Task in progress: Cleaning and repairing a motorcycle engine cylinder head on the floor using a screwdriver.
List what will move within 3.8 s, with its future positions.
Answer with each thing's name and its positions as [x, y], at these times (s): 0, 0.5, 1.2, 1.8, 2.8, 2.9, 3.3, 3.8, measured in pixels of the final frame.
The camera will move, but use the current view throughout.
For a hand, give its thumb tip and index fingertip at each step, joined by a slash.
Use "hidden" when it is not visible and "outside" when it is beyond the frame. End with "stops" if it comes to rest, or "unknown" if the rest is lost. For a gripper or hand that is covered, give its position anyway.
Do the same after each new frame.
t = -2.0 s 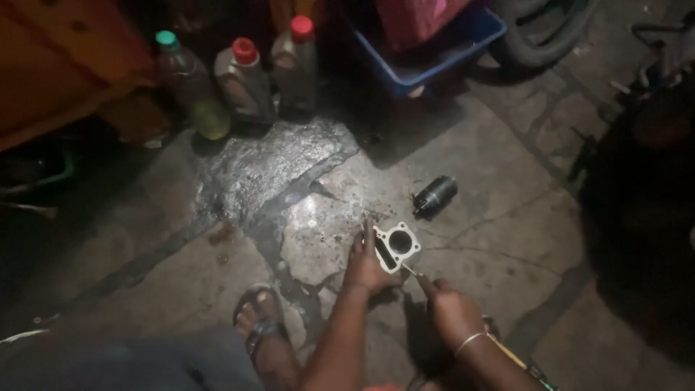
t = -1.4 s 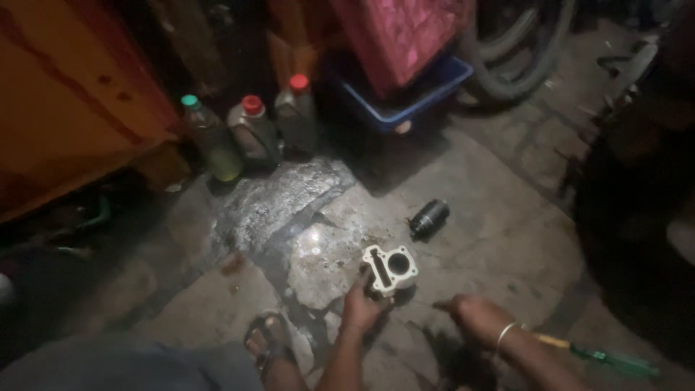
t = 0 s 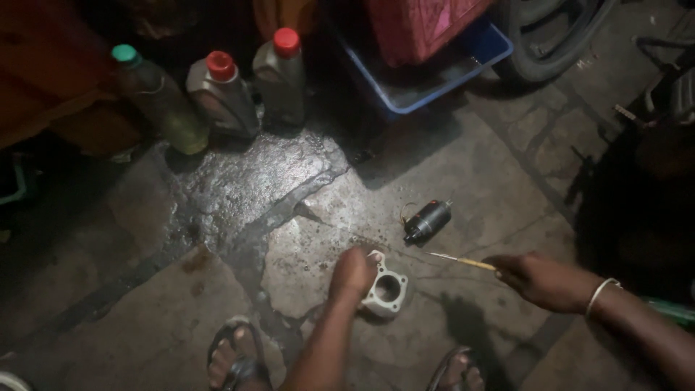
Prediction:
metal engine cylinder block: [382, 289] [379, 284] [384, 276] [380, 276] stops
long yellow screwdriver with green handle: [548, 281] [539, 304] [487, 328] [467, 346] [474, 355] [464, 348] [462, 348] [455, 349]
left hand: [377, 257]/[375, 253] [412, 298]/[377, 250] [409, 313]/[377, 248] [411, 320]/[372, 248] [397, 316]/[370, 246] [398, 311]/[371, 246] [401, 317]/[370, 246] [399, 320]/[370, 248]
right hand: [495, 276]/[486, 266] [495, 306]/[464, 282] [470, 329]/[438, 291] [455, 343]/[441, 305] [449, 342]/[438, 306] [442, 330]/[435, 298] [445, 334]/[434, 296] [438, 334]/[428, 298]

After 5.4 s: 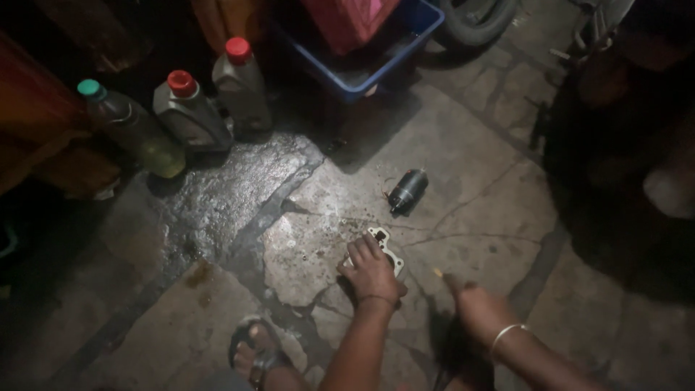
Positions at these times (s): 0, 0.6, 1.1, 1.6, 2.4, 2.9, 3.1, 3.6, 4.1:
metal engine cylinder block: [377, 255] [375, 258] [365, 250] [361, 253] [344, 244] [345, 241] [348, 252] [353, 259] [355, 280]
long yellow screwdriver with green handle: [485, 323] [608, 260] hidden hidden [536, 294] [524, 310] [507, 315] [509, 330] [533, 343]
left hand: [403, 288]/[363, 233] [391, 260]/[358, 236] [338, 227]/[367, 239] [324, 245]/[374, 232] [327, 241]/[320, 258] [372, 237]/[326, 223] [373, 240]/[342, 237] [369, 282]/[344, 235] [377, 290]/[321, 271]
right hand: [463, 309]/[456, 293] [592, 270]/[573, 230] unknown

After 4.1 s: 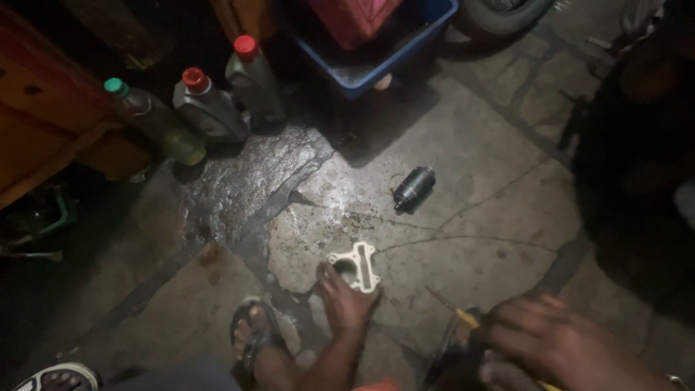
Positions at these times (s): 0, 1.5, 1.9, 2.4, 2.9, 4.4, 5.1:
metal engine cylinder block: [354, 270] [354, 257] stops
long yellow screwdriver with green handle: [516, 361] [429, 350] [432, 347] [433, 341] [436, 344] [439, 328] [434, 332]
left hand: [376, 283]/[322, 259] [383, 273]/[344, 234] [380, 271]/[344, 234] [381, 274]/[342, 237] [380, 274]/[343, 234] [380, 272]/[342, 235] [383, 269]/[342, 235]
right hand: [494, 373]/[483, 346] [395, 293]/[394, 291] [397, 290]/[394, 292] [397, 286]/[393, 287] stops

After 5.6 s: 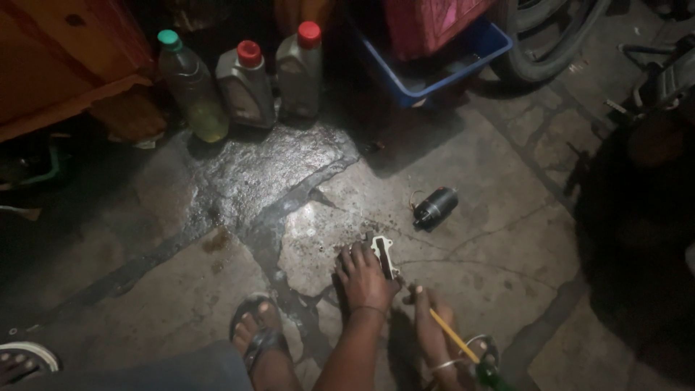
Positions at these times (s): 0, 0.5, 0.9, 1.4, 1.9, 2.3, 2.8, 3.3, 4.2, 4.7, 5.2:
long yellow screwdriver with green handle: [457, 340] [465, 332] [445, 298] [441, 312] [447, 338] [449, 343] [444, 342] [456, 344] [441, 344] [443, 341] [452, 338]
left hand: [399, 279]/[363, 239] [400, 283]/[364, 239] [395, 277]/[359, 234] [393, 281]/[354, 233] [389, 291]/[359, 243] [390, 290]/[360, 241] [401, 288]/[362, 245] [397, 290]/[360, 248] [391, 275]/[359, 254] stops
right hand: [420, 290]/[414, 290] [426, 285]/[417, 286] [422, 271]/[417, 276] [412, 281]/[411, 287] [412, 289]/[407, 290] [413, 290]/[409, 288] [409, 288]/[407, 285] [412, 297]/[406, 296] [408, 289]/[404, 289] [408, 288]/[402, 289] [412, 285]/[408, 284]

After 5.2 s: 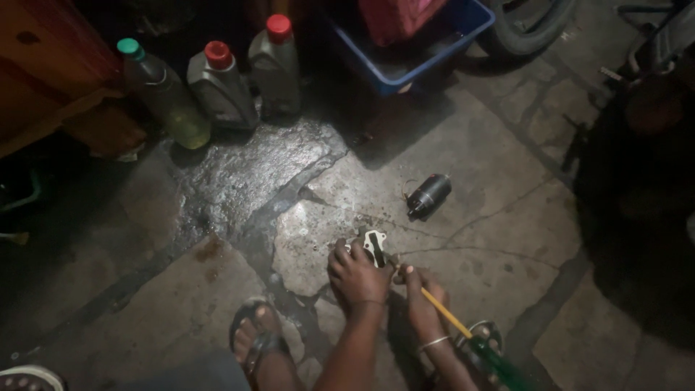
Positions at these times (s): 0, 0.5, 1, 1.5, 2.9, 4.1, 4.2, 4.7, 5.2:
metal engine cylinder block: [367, 253] [366, 254] [367, 254] [365, 253] [367, 254] [377, 256] [380, 254] [378, 240] [369, 255]
long yellow screwdriver with green handle: [454, 320] [447, 321] [445, 315] [440, 315] [436, 321] [492, 348] [481, 333] [534, 297] [492, 327]
left hand: [391, 262]/[355, 242] [386, 256]/[355, 243] [385, 258]/[355, 243] [385, 254]/[354, 242] [381, 256]/[355, 243] [403, 267]/[362, 225] [408, 272]/[365, 224] [402, 251]/[347, 225] [399, 273]/[335, 252]
right hand: [410, 270]/[406, 270] [407, 267]/[404, 267] [407, 263]/[401, 263] [406, 264]/[402, 263] [406, 267]/[400, 269] [489, 311]/[476, 302] [485, 304]/[467, 293] [499, 276]/[488, 270] [460, 318]/[440, 298]

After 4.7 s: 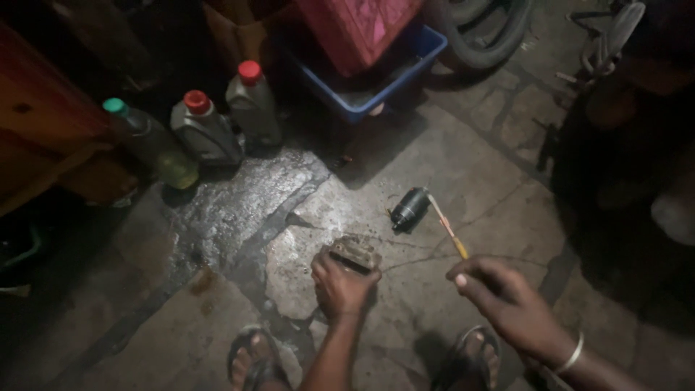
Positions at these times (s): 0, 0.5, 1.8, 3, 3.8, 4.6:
metal engine cylinder block: [353, 261] [347, 276] [352, 282] [355, 281] [356, 284] [360, 290]
long yellow screwdriver with green handle: [494, 302] [461, 335] [452, 343] [450, 341] [456, 345] [439, 344]
left hand: [377, 270]/[322, 250] [378, 292]/[314, 277] [360, 302]/[322, 278] [373, 301]/[327, 276] [369, 309]/[326, 269] [342, 308]/[339, 259]
right hand: [459, 284]/[451, 279] [430, 330]/[410, 312] [414, 328]/[397, 301] [403, 325]/[383, 297] [402, 331]/[382, 308] [388, 324]/[362, 309]

